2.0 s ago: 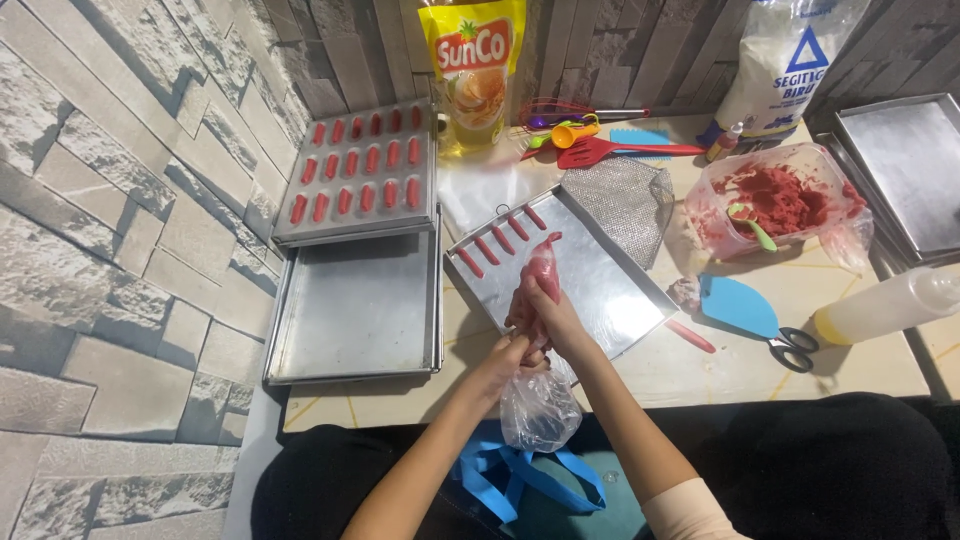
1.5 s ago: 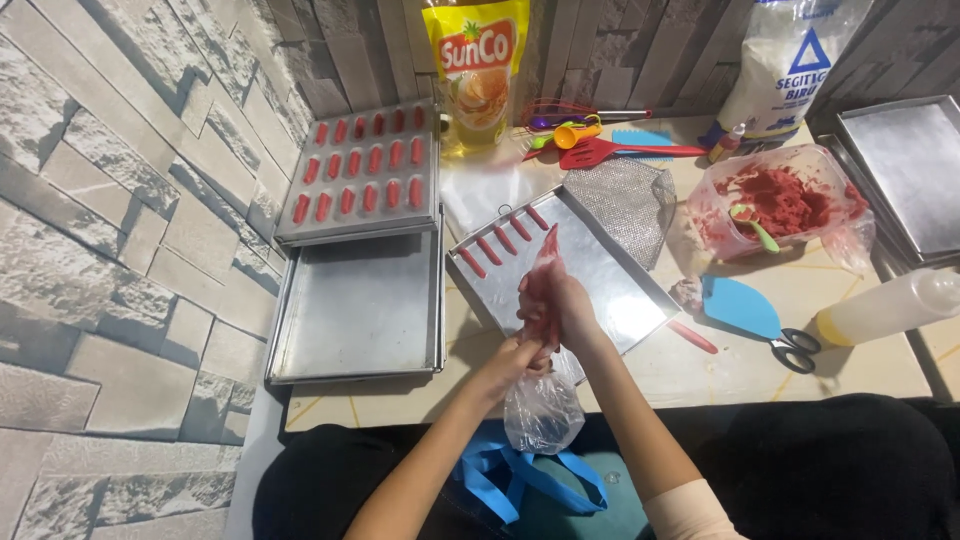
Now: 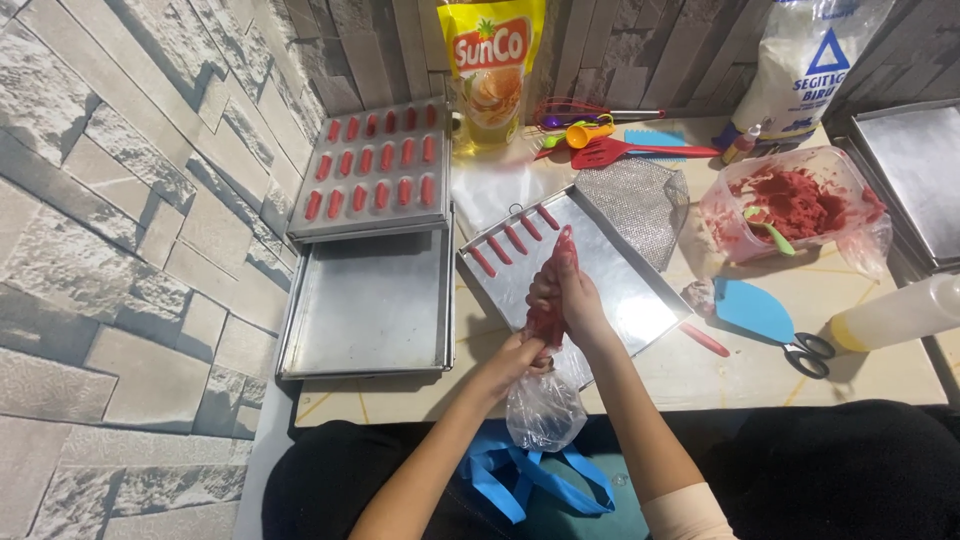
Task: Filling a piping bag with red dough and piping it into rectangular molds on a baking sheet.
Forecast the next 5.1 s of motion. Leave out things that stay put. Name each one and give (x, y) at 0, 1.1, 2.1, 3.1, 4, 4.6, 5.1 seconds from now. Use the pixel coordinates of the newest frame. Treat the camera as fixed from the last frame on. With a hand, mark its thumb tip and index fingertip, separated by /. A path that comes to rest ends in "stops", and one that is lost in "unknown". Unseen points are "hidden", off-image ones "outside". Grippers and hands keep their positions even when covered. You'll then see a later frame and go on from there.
clear piping bag with red dough: (547, 326) (610, 299) (608, 282) stops
metal baking tray with hanging ring: (574, 283) (559, 290) stops
left hand: (555, 341)/(536, 352) (547, 348)/(543, 336) (560, 407)/(536, 378) (562, 407)/(548, 363) (562, 405)/(551, 339) stops
right hand: (565, 251)/(546, 280) (611, 212)/(584, 247) (565, 216)/(584, 225) (558, 212)/(577, 223) (560, 221)/(581, 228) (568, 223)/(581, 230) (568, 215)/(583, 225)

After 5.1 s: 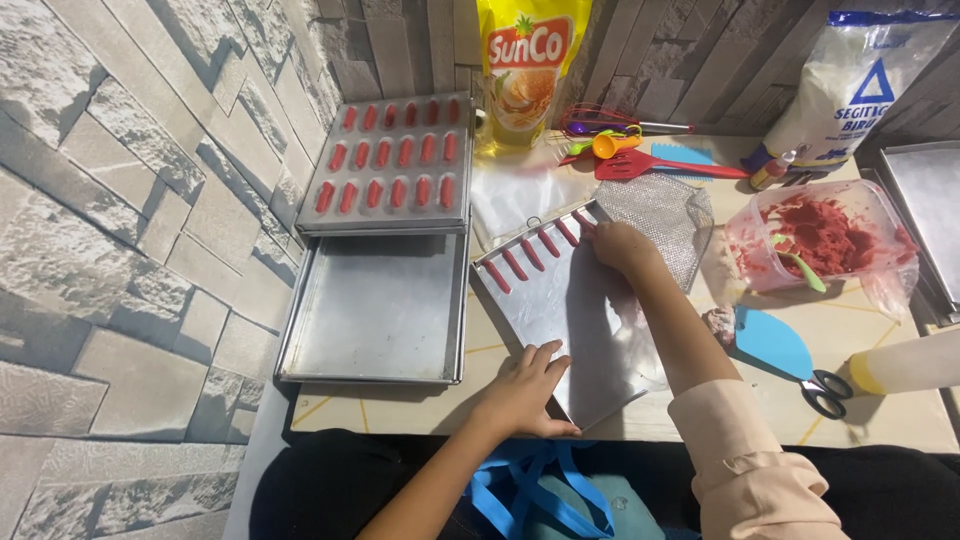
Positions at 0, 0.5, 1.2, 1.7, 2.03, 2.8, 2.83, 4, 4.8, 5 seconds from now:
clear piping bag with red dough: (624, 301) (631, 310) (640, 313) (643, 314) (654, 319) (645, 341) (644, 340) (656, 335) (660, 356) (660, 354)
metal baking tray with hanging ring: (579, 310) (579, 314) (578, 315) (583, 310) (581, 291) (588, 290) (587, 290) (596, 290) stops
left hand: (580, 439)/(567, 363) (580, 440)/(567, 363) (580, 442)/(568, 365) (590, 436)/(574, 362) (588, 412)/(576, 350) (543, 365)/(540, 351) (543, 365)/(540, 351) (553, 384)/(554, 367) (531, 377)/(553, 358) (530, 378)/(552, 356)
right hand: (589, 228)/(603, 240) (591, 233)/(602, 246) (590, 238)/(602, 252) (599, 239)/(612, 253) (607, 287)/(612, 275) (592, 288)/(606, 289) (592, 288)/(606, 289) (595, 281)/(607, 283) (556, 309)/(575, 312) (552, 309)/(571, 314)

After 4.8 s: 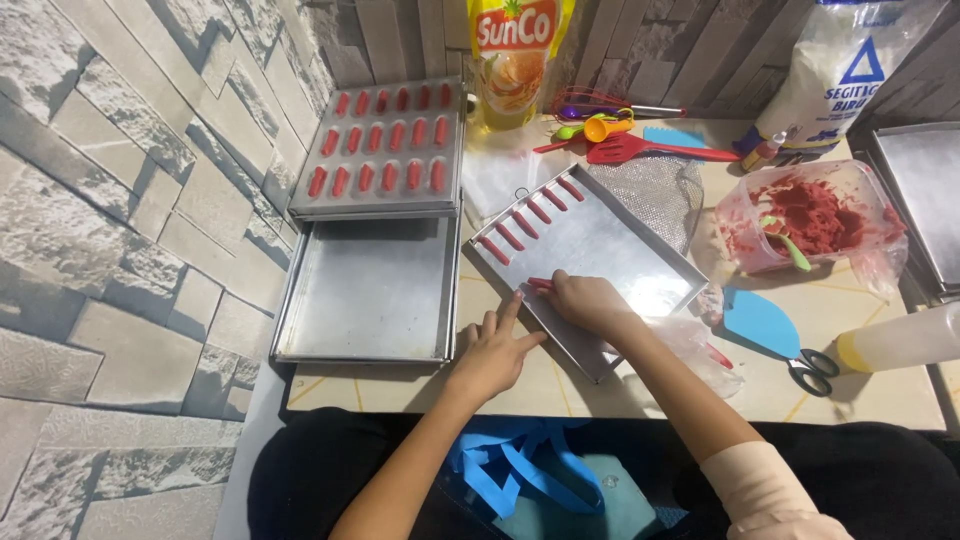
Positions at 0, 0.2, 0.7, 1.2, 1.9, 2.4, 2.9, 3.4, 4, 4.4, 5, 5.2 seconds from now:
left hand: (519, 356)/(541, 338) (518, 357)/(541, 335) (518, 361)/(544, 325) (519, 359)/(546, 324) (522, 360)/(547, 323) (535, 356)/(548, 323) (550, 356)/(546, 321) (552, 353)/(544, 324) (550, 341)/(539, 316) (531, 331)/(516, 298) (503, 252)/(486, 234) (501, 247)/(485, 219)

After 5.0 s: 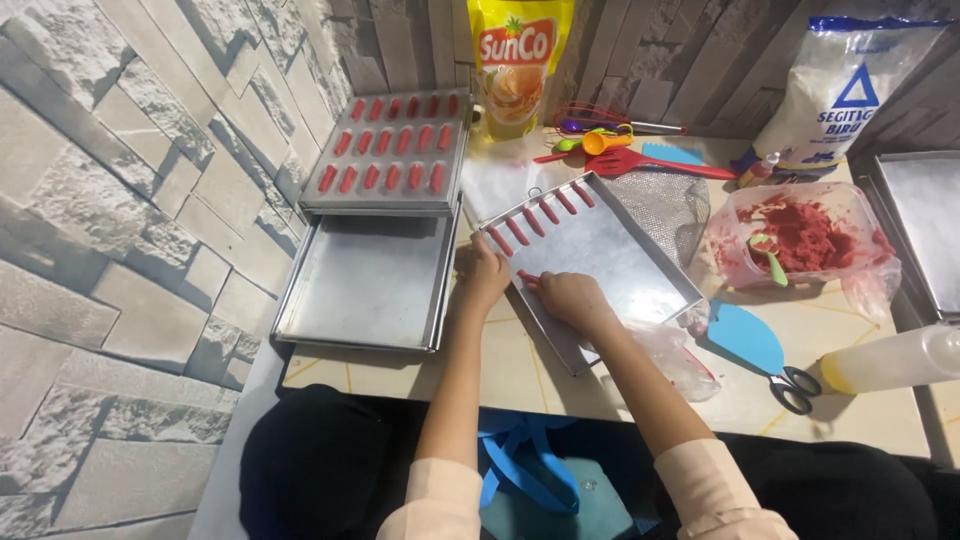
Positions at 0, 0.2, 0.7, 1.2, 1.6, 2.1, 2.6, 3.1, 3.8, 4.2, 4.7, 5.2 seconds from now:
clear piping bag with red dough: (630, 336) (633, 335) (635, 331) (639, 333) (643, 333) (647, 330) (651, 330) (652, 330) (666, 324) (641, 321) (615, 311) (617, 325)
left hand: (498, 254)/(483, 236) (495, 249)/(482, 222) (492, 247)/(485, 215) (493, 247)/(490, 219) (492, 246)/(488, 219) (493, 246)/(488, 218) (492, 248)/(487, 219) (491, 249)/(486, 219) (493, 249)/(488, 220) (499, 253)/(489, 226) (525, 294)/(519, 264) (534, 313)/(530, 277)
right hand: (528, 285)/(550, 292) (532, 285)/(551, 291) (532, 285)/(552, 294) (536, 288)/(553, 299) (539, 291)/(556, 303) (542, 295)/(557, 309) (546, 303)/(559, 311) (550, 305)/(562, 313) (554, 314)/(567, 321) (580, 269)/(585, 285) (578, 264)/(581, 261) (566, 297)/(597, 285)

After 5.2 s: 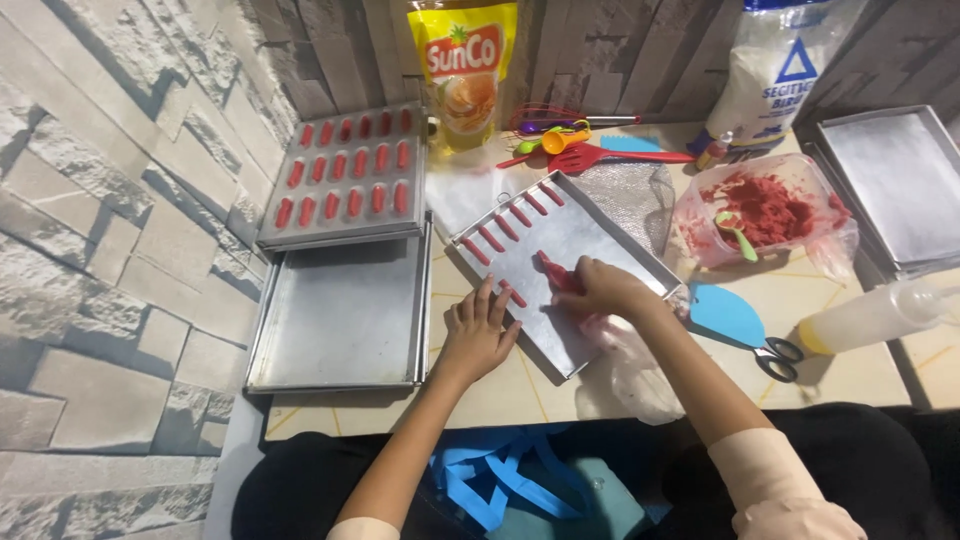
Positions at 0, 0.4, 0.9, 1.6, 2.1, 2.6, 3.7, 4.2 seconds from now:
clear piping bag with red dough: (603, 324) (584, 314) (585, 315) (580, 320) (579, 323) (584, 317) (575, 333) (577, 334)
right hand: (549, 304)/(577, 286) (561, 280)/(566, 264) (555, 262)/(561, 281) (558, 264)/(570, 287) (560, 264)/(569, 291) (558, 269)/(567, 275) (525, 278)/(545, 282) (533, 278)/(547, 282)

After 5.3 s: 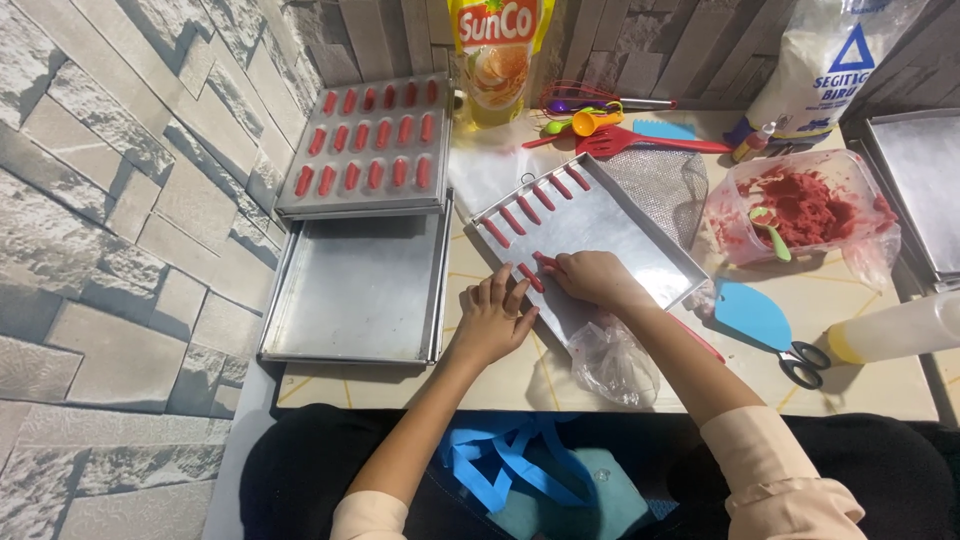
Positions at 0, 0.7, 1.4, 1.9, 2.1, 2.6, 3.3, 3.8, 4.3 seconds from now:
clear piping bag with red dough: (597, 326) (602, 328) (605, 330) (608, 333) (608, 332) (609, 334) (612, 337) (641, 316) (624, 298)
right hand: (550, 266)/(567, 275) (551, 271)/(569, 281) (551, 277)/(571, 288) (555, 283)/(574, 291) (558, 285)/(576, 293) (562, 289)/(579, 297) (564, 293)/(581, 300) (591, 275)/(607, 279) (589, 239)/(594, 236)

